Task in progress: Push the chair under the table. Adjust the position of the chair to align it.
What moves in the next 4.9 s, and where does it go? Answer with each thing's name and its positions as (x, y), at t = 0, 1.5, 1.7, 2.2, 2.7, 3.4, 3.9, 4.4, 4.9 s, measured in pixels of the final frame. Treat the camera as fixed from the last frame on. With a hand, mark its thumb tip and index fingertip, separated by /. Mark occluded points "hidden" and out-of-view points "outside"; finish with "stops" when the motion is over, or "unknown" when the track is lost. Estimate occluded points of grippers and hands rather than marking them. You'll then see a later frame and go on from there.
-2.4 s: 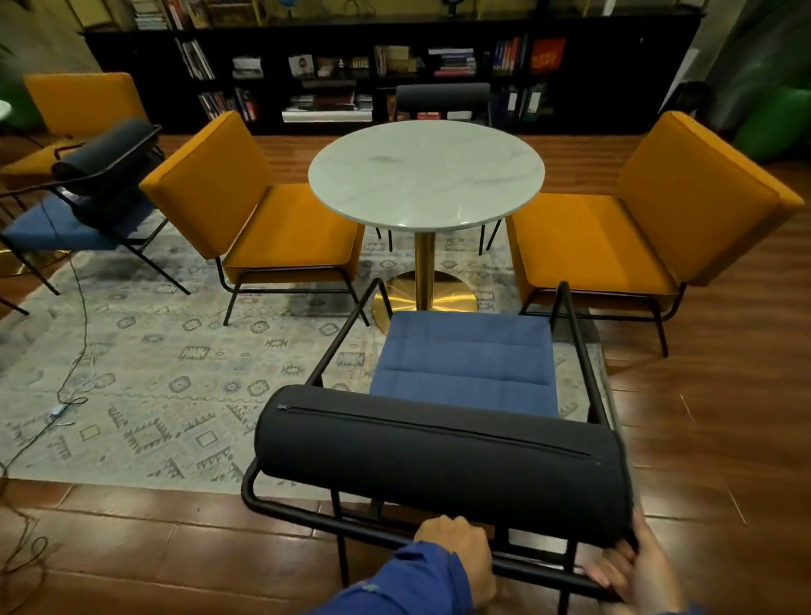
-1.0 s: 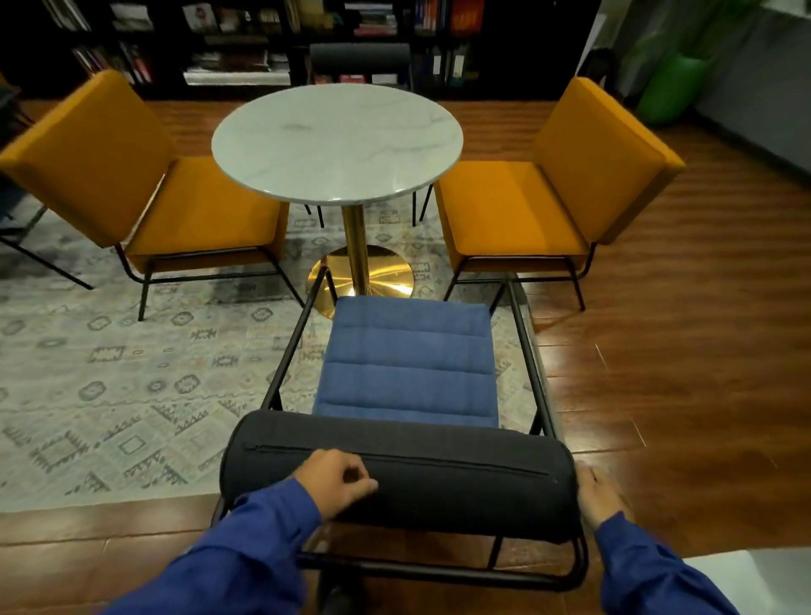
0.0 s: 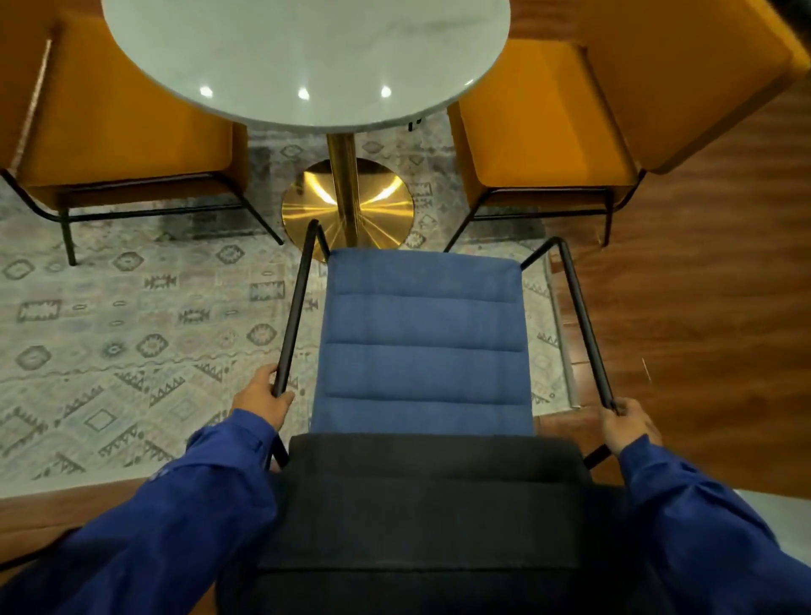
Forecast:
blue armchair with black frame and dark bolster backrest: (424, 431) (380, 366) (380, 367) (397, 428) (397, 408) (381, 322) (364, 270) (358, 284) (358, 284)
left hand: (289, 395)/(277, 373) (233, 341)/(223, 356) (261, 340)/(243, 335) (392, 517)/(396, 527) (325, 587)/(330, 555) (338, 489)/(334, 465) (324, 411)/(319, 394) (309, 429)/(304, 410) (220, 307)/(220, 308)
right hand: (601, 412)/(611, 406) (531, 333)/(534, 317) (523, 341)/(522, 322) (489, 494)/(483, 493) (525, 559)/(525, 525) (513, 461)/(520, 446) (483, 388)/(497, 383) (465, 409)/(474, 397) (489, 285)/(491, 292)

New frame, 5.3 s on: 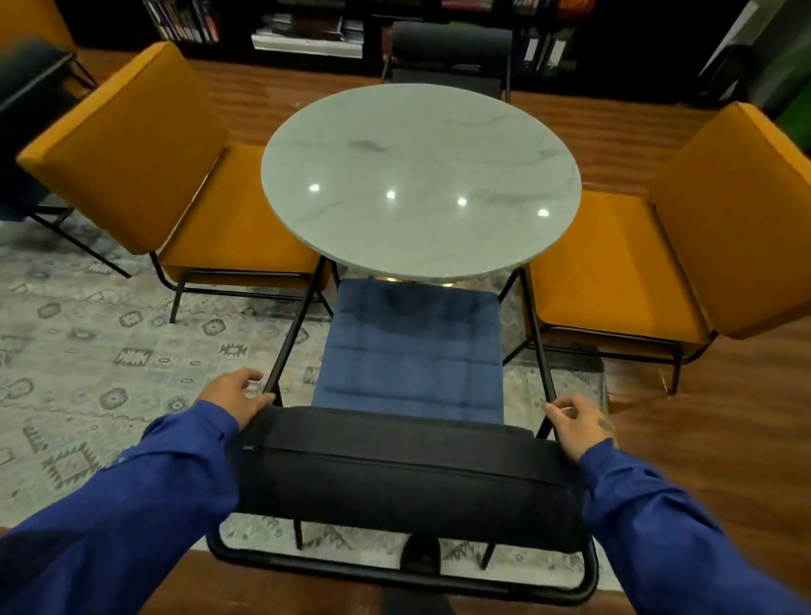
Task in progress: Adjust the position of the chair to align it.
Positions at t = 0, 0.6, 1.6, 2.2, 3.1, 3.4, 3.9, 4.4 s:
blue armchair with black frame and dark bolster backrest: (408, 413) (402, 405) (392, 407) (388, 405) (397, 447) (395, 479) (392, 461) (392, 439)
left hand: (273, 398)/(261, 382) (268, 403)/(265, 386) (259, 394)/(258, 390) (261, 391)/(262, 390) (259, 423)/(258, 415) (241, 471)/(236, 460) (241, 445)/(238, 437) (251, 419)/(246, 411)
right hand: (545, 406)/(550, 411) (559, 434)/(557, 413) (548, 435)/(553, 416) (550, 440)/(556, 420) (554, 480)/(565, 464) (557, 512)/(565, 494) (544, 473)/(552, 459) (538, 440)/(547, 427)

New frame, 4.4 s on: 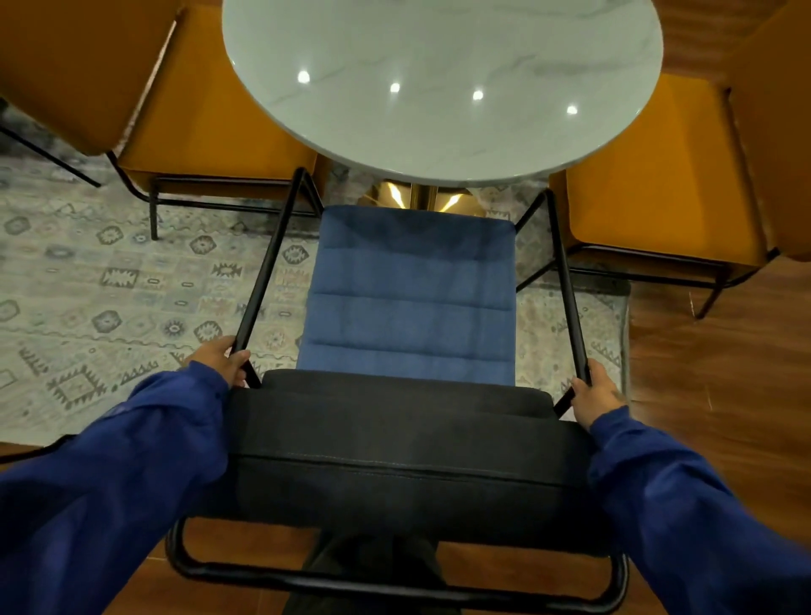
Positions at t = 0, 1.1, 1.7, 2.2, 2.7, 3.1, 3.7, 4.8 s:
blue armchair with black frame and dark bolster backrest: (405, 378) (402, 382) (405, 383) (390, 413) (377, 417) (391, 426) (404, 426) (422, 414)
left hand: (241, 356)/(235, 346) (312, 546)/(358, 409) (300, 505)/(329, 386) (307, 515)/(313, 433) (240, 561)/(232, 535) (264, 565)/(239, 559) outside/(250, 554) (299, 594)/(277, 545)
right hand: (575, 381)/(585, 366) (485, 552)/(464, 413) (456, 520)/(449, 407) (447, 531)/(454, 470) (494, 606)/(514, 566) (530, 602)/(555, 582) (553, 613)/(566, 580) (571, 593)/(585, 580)

